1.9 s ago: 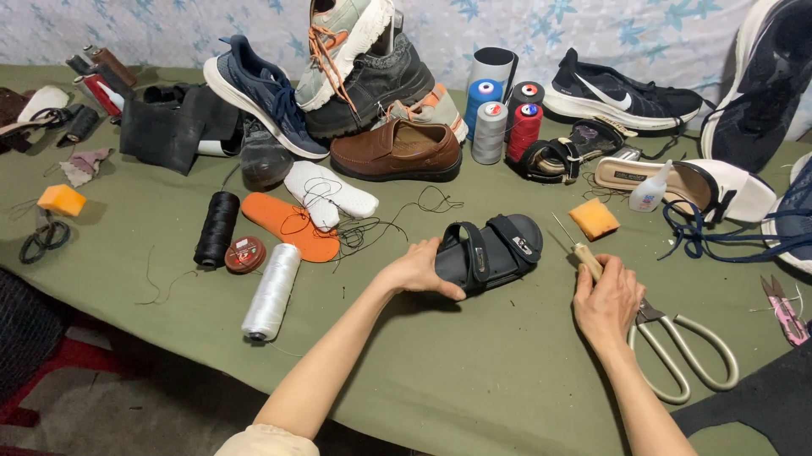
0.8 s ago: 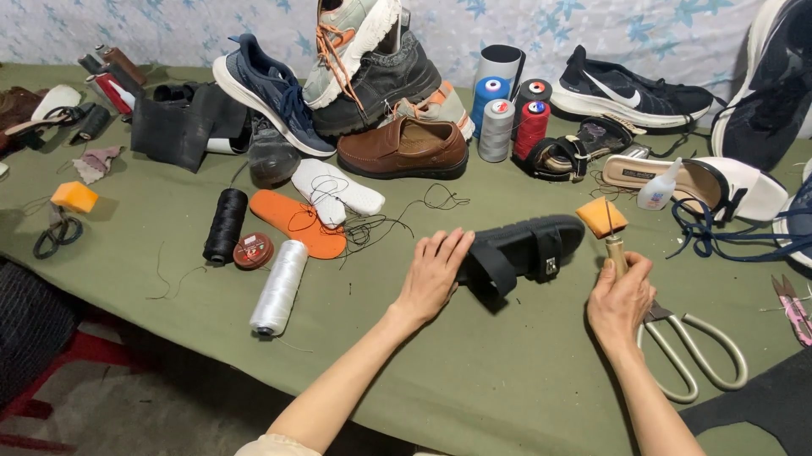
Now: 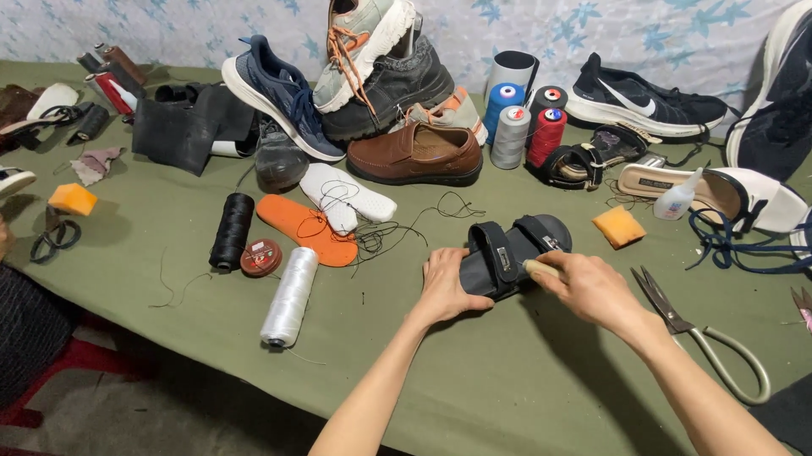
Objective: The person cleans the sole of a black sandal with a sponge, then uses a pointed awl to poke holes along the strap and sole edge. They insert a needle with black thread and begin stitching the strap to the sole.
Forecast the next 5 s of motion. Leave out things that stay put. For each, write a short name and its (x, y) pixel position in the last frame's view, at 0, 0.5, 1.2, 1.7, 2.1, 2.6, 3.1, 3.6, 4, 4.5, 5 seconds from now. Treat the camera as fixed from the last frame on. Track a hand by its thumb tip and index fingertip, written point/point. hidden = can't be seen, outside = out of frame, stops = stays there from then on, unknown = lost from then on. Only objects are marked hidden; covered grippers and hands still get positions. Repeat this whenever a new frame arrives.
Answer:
black two-strap sandal: (507, 260) (509, 255) (531, 255) (541, 261) (540, 268) (545, 276) (542, 279) (543, 287) (542, 291) (543, 297) (544, 297)
wooden-handled awl: (533, 267) (523, 254) (552, 277) (540, 303) (540, 312) (541, 325) (544, 331) (550, 338) stops
left hand: (490, 308)/(469, 256) (490, 304)/(471, 250) (489, 303)/(492, 247) (495, 288)/(497, 251) (504, 274)/(502, 257) (497, 287)/(505, 286) (501, 292)/(507, 298) (507, 302)/(508, 310) (501, 305)/(505, 314) (491, 311)/(500, 318) (497, 312)/(501, 321)
right hand: (536, 277)/(538, 266) (528, 262)/(528, 252) (563, 288)/(553, 277) (537, 322)/(551, 315) (538, 329)/(552, 315) (540, 339)/(546, 321) (545, 346)/(548, 326) (552, 350)/(554, 336) stops

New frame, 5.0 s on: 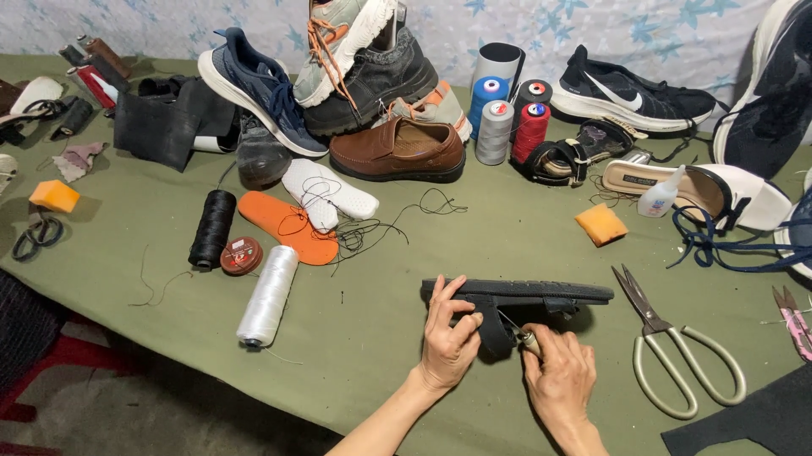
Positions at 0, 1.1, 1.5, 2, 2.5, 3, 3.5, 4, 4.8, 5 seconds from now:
black two-strap sandal: (516, 299) (506, 276) (499, 278) (508, 278) (506, 280) (507, 274) (507, 273) (505, 269) (494, 264) (496, 276)
wooden-handled awl: (527, 339) (570, 301) (532, 242) (535, 245) (535, 242) (532, 232) (531, 231) (537, 228) (526, 237) (529, 240)
left hand: (470, 313)/(473, 323) (472, 296)/(481, 297) (478, 296)/(480, 299) (478, 297)/(487, 286) (487, 291)/(487, 289) (264, 265)/(265, 244) (213, 262)/(228, 239) (499, 301)/(495, 255) (474, 272)/(470, 271) (478, 288)/(476, 289)
right hand: (528, 353)/(527, 332) (570, 315)/(554, 304) (530, 244)/(538, 250) (529, 244)/(546, 252) (520, 247)/(543, 248) (526, 237)/(544, 243) (525, 237)/(544, 245) (528, 233)/(549, 242) (516, 240)/(537, 243) (522, 240)/(538, 249)

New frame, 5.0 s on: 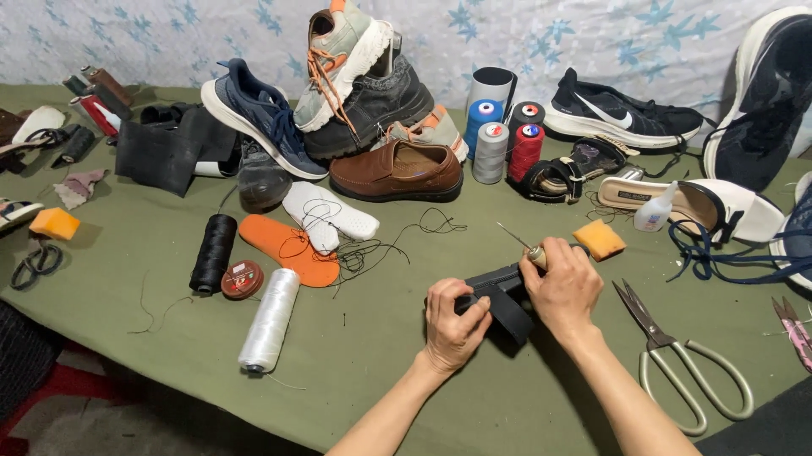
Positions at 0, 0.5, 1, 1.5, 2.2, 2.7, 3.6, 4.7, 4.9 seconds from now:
black two-strap sandal: (504, 291) (517, 307) (520, 308) (515, 298) (491, 258) stops
wooden-handled awl: (535, 255) (549, 270) (552, 274) (541, 260) (518, 255) stops
left hand: (487, 304)/(485, 305) (499, 322)/(505, 323) (505, 326)/(509, 326) (492, 308)/(498, 306) (459, 245)/(460, 235) (465, 253)/(460, 241) (472, 252)/(470, 240) stops
right hand: (528, 254)/(544, 263) (545, 261)/(552, 271) (548, 265)/(554, 273) (536, 258)/(551, 266) (515, 267)/(518, 250) (524, 268)/(529, 256) (518, 265)/(524, 256) (518, 259)/(522, 271) (516, 262)/(521, 266)

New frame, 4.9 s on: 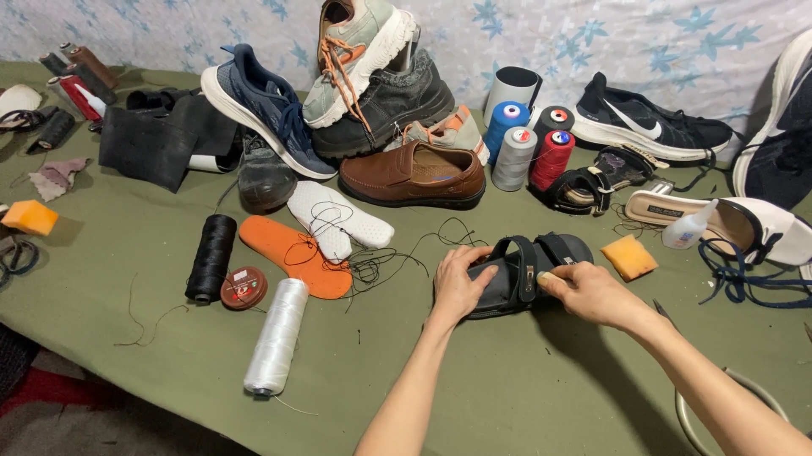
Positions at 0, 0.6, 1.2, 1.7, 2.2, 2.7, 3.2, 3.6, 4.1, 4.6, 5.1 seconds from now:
wooden-handled awl: (544, 279) (542, 276) (533, 276) (536, 261) (533, 274) (545, 276) (551, 282) (548, 279) (546, 278) (538, 275) (541, 265)
right hand: (543, 283)/(545, 285) (543, 287)/(548, 277) (536, 279)/(542, 274) (534, 258)/(541, 276) (533, 276)/(541, 276) (549, 273)/(547, 286) (549, 282)/(547, 285) (547, 283)/(551, 278) (546, 285)/(551, 277) (543, 279)/(550, 278) (541, 260)/(553, 272)

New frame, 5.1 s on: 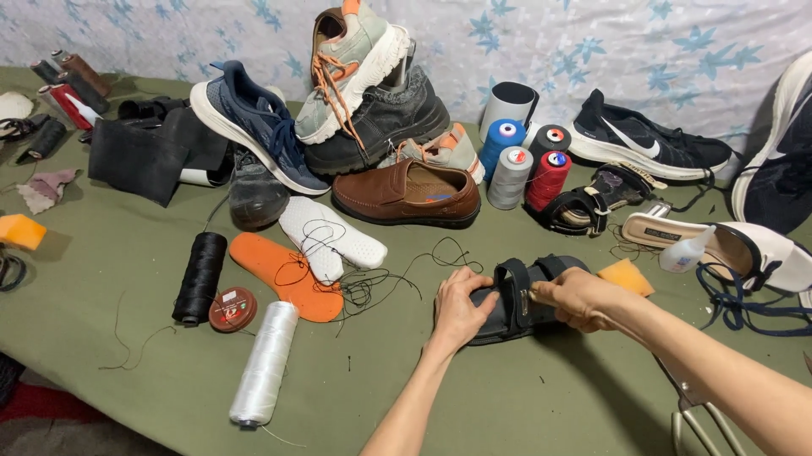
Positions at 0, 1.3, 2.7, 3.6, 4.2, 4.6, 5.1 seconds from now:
black two-strap sandal: (518, 301) (522, 300) (542, 333) (539, 332) (546, 348) (542, 349) (532, 349)
wooden-handled awl: (535, 290) (531, 306) (538, 341) (539, 343) (547, 372) (540, 372) (537, 372)
left hand: (495, 296)/(492, 287) (494, 299)/(493, 291) (524, 309)/(522, 315) (528, 308)/(508, 324) (518, 369)/(546, 357) (511, 374)/(533, 372) (511, 391)/(532, 387)
right hand: (536, 286)/(549, 297) (530, 310)/(540, 312) (536, 347)/(549, 358) (541, 347)/(557, 358) (540, 384)/(549, 378) (537, 385)/(542, 371) (545, 395)/(540, 369)

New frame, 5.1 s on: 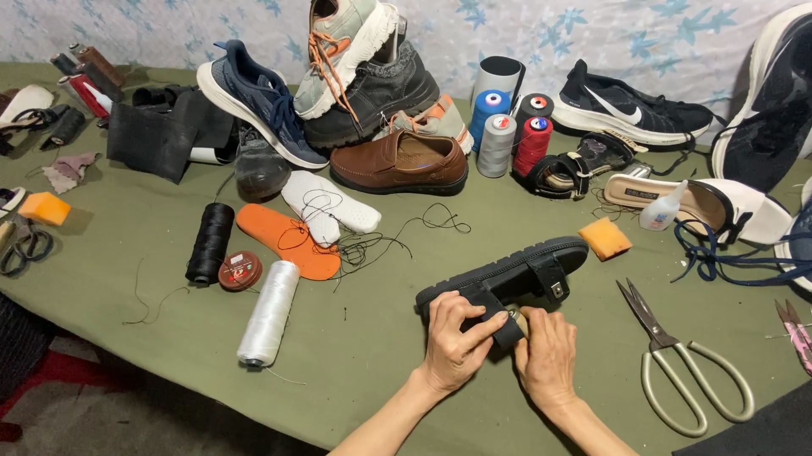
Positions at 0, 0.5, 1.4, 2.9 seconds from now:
black two-strap sandal: (505, 285) (504, 287) (496, 282) (505, 319)
wooden-handled awl: (518, 318) (523, 319) (524, 316) (527, 356)
left hand: (487, 325)/(503, 316) (494, 334)/(507, 328) (480, 298)/(462, 264) (478, 337)/(444, 337)
right hand: (525, 339)/(521, 315) (526, 329)/(527, 313) (527, 333)/(520, 314) (527, 365)/(523, 369)

